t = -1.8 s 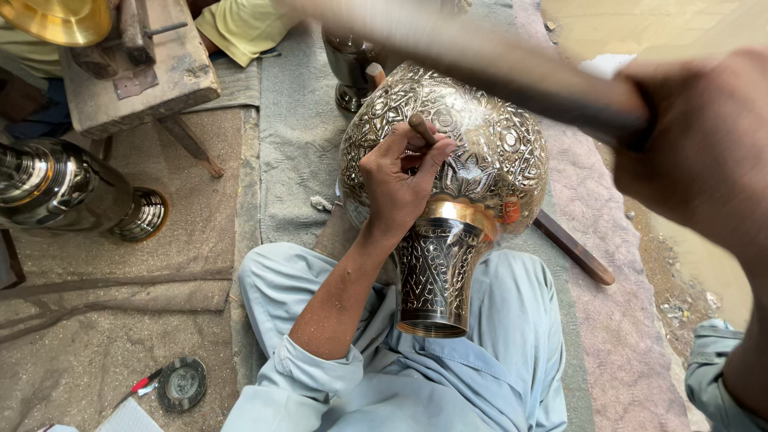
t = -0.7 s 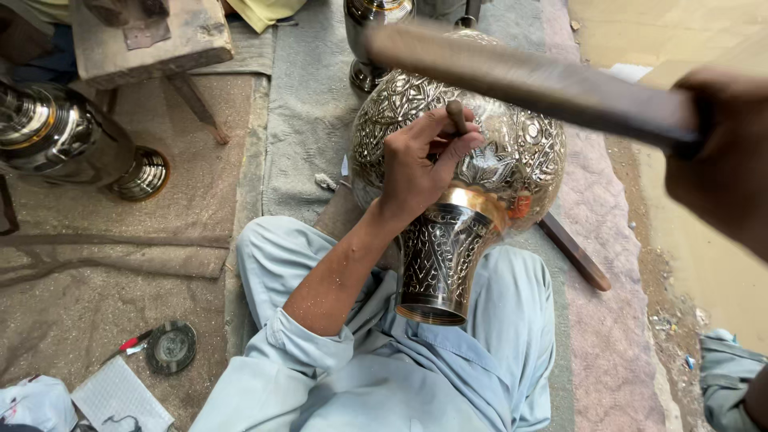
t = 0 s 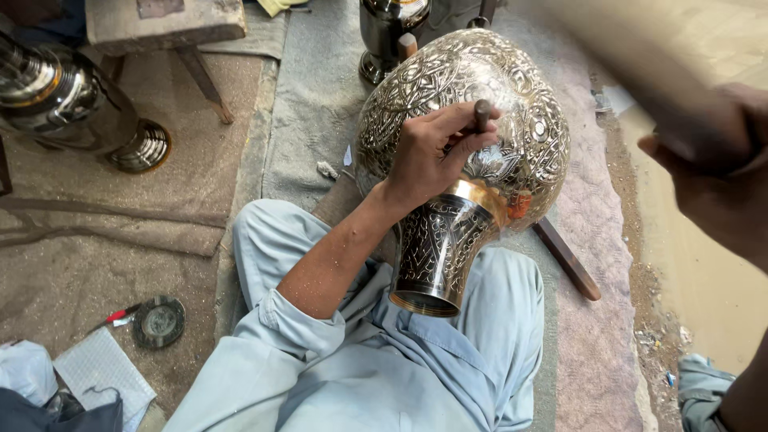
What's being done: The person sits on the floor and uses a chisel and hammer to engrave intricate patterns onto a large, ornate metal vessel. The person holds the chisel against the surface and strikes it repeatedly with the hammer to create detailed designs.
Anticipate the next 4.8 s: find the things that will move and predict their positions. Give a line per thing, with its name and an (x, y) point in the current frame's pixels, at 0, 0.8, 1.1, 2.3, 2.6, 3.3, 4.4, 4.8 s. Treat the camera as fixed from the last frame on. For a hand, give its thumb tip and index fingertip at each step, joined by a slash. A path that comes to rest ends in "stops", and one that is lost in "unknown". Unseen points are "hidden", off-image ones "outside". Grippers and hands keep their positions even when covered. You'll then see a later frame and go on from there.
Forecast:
small metal chisel: (480, 119) (488, 135) (477, 133) (484, 143) (486, 154) hidden (493, 93) (498, 91)
flat wooden mallet stick: (636, 70) (556, 124) (584, 88) (550, 143) (758, 140) (563, 184) (598, 102) (576, 68)
left hand: (492, 139)/(494, 118) (497, 155)/(494, 132) (490, 150)/(482, 133) (494, 161)/(493, 142) (491, 165)/(494, 138) (489, 149)/(477, 152) (499, 116)/(499, 92) (498, 112)/(499, 96)
right hand: (672, 180)/(666, 175) (665, 170)/(661, 163) (634, 170)/(652, 153) (671, 203)/(666, 183) (638, 194)/(647, 182) (664, 254)/(661, 246) (667, 152)/(686, 140) (658, 137)/(674, 122)

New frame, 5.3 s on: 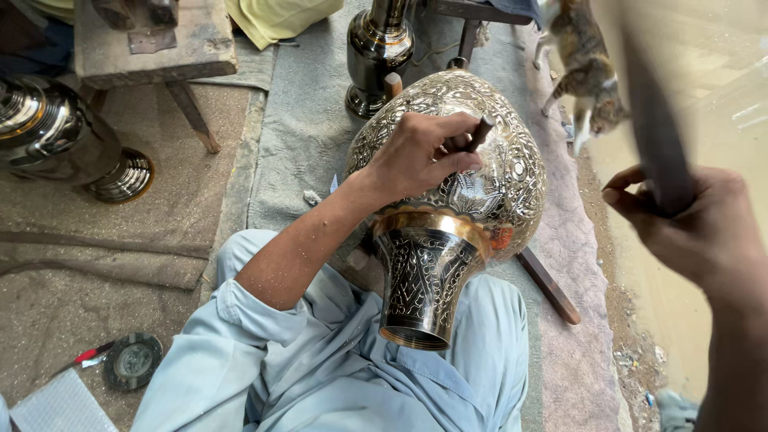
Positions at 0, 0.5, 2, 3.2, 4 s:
small metal chisel: (476, 137) (477, 143) (473, 160) (464, 169) hidden
flat wooden mallet stick: (650, 114) (562, 148) (666, 181) (605, 158) (510, 170)
left hand: (486, 156)/(487, 136) (480, 161)/(480, 146) (477, 182)/(480, 157) (467, 189)/(468, 169) (455, 191)/(455, 179)
right hand: (633, 218)/(639, 207) (639, 210)/(640, 194) (642, 228)/(638, 211) (643, 243)/(637, 224) (626, 240)/(623, 205)

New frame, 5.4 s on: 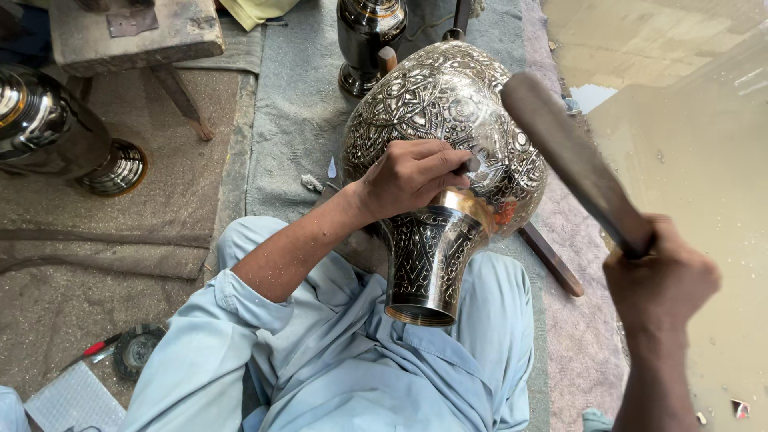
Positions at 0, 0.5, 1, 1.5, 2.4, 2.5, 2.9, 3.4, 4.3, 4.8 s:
flat wooden mallet stick: (576, 164) (514, 181) (520, 157) (558, 154) (575, 147) (709, 221) (507, 148) (500, 163) (494, 155) (607, 153)
right hand: (639, 238)/(634, 232) (608, 228)/(604, 205) (607, 221)/(609, 201) (595, 209)/(600, 201) (636, 219)/(643, 205) (609, 207)/(620, 205) (623, 214)/(615, 194) (621, 219)/(612, 200) (595, 195)/(589, 186) (588, 189)/(586, 182)

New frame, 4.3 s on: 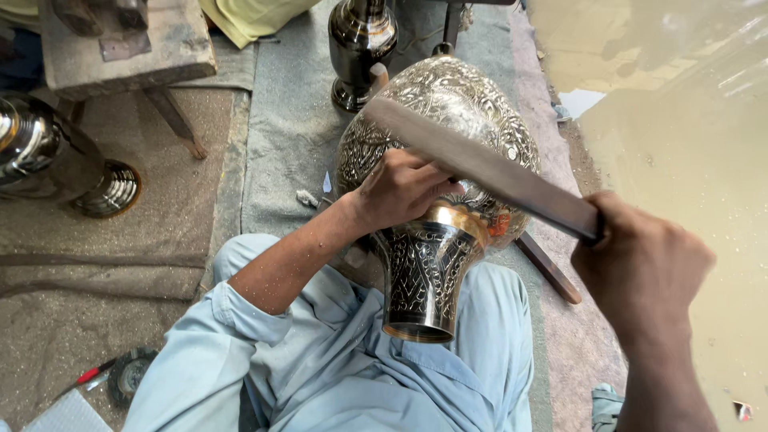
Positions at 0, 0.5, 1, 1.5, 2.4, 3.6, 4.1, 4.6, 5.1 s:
small metal chisel: (454, 179) (461, 175) (448, 158) (462, 176) (465, 172) (468, 181) (478, 180) (480, 184) (487, 191)
flat wooden mallet stick: (486, 168) (597, 164) (644, 138) (734, 238) (689, 184) (540, 211) (591, 181) (667, 251) (669, 318)
left hand: (462, 188)/(465, 162) (463, 190)/(468, 163) (457, 177)/(456, 157) (460, 194)/(467, 165) (462, 191)/(467, 166) (467, 193)/(482, 172) (471, 195)/(489, 173) (471, 193)/(492, 177) (473, 201)/(493, 182)
right hand: (588, 206)/(580, 196) (580, 199)/(577, 193) (595, 224)/(617, 211) (661, 203)/(670, 209) (571, 209)/(574, 195) (582, 250)/(593, 236) (577, 239)/(585, 231) (573, 241)/(591, 228) (579, 275)/(593, 276)

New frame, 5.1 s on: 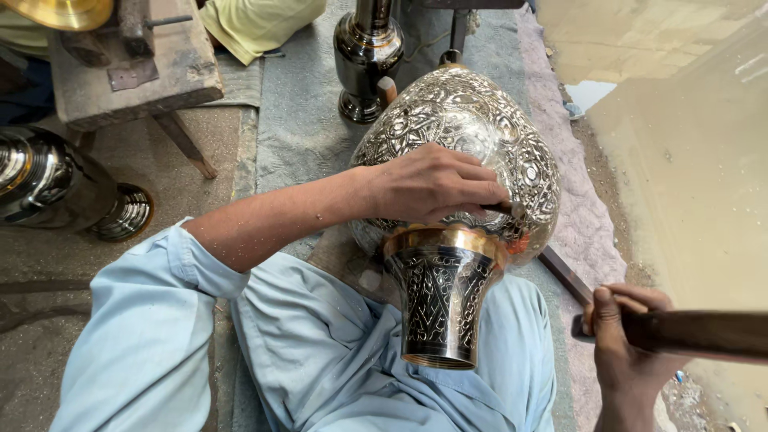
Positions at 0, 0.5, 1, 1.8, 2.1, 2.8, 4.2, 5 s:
small metal chisel: (498, 206) (496, 206) (499, 191) (495, 191) (497, 194) (500, 192) (505, 191) (501, 184)
flat wooden mallet stick: (696, 334) (615, 279) (569, 229) (638, 214) (726, 284) (722, 278) (631, 248) (719, 308)
left hand: (483, 217)/(504, 197) (483, 221)/(507, 203) (486, 210)/(503, 186) (487, 208)/(503, 186) (488, 207)/(509, 187) (488, 208)/(517, 185) (491, 207)/(520, 184) (490, 202)/(509, 181)
right hand: (597, 287)/(612, 287) (608, 305)/(618, 301) (593, 278)/(596, 273) (626, 269)/(633, 262) (631, 271)/(642, 263) (619, 274)/(631, 269) (624, 288)/(631, 278) (640, 264)/(647, 264)

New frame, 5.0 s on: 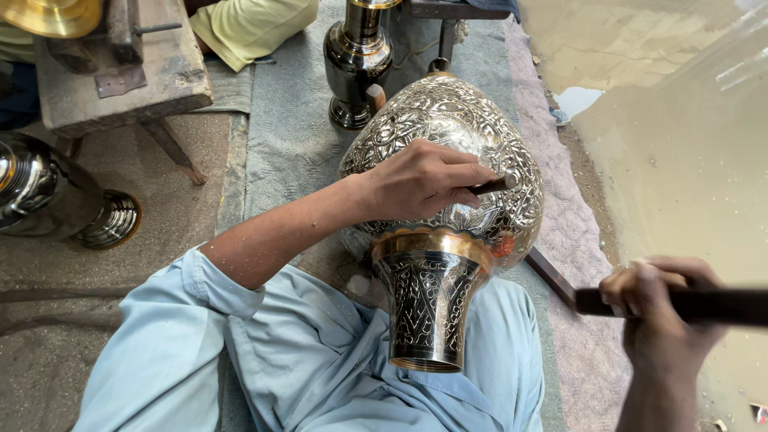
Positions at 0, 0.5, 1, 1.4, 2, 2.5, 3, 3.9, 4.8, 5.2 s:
flat wooden mallet stick: (702, 305) (706, 305) (700, 311) (682, 256) (738, 293) (712, 239) (715, 237) (636, 217) (701, 301) (625, 216)
right hand: (626, 264)/(632, 264) (613, 259)/(622, 252) (617, 269)/(622, 268) (617, 283)/(627, 282) (669, 284)/(677, 291) (627, 253)/(634, 244) (606, 245)/(612, 239) (633, 264)/(643, 248) (620, 247)/(628, 245) (618, 264)/(621, 263)

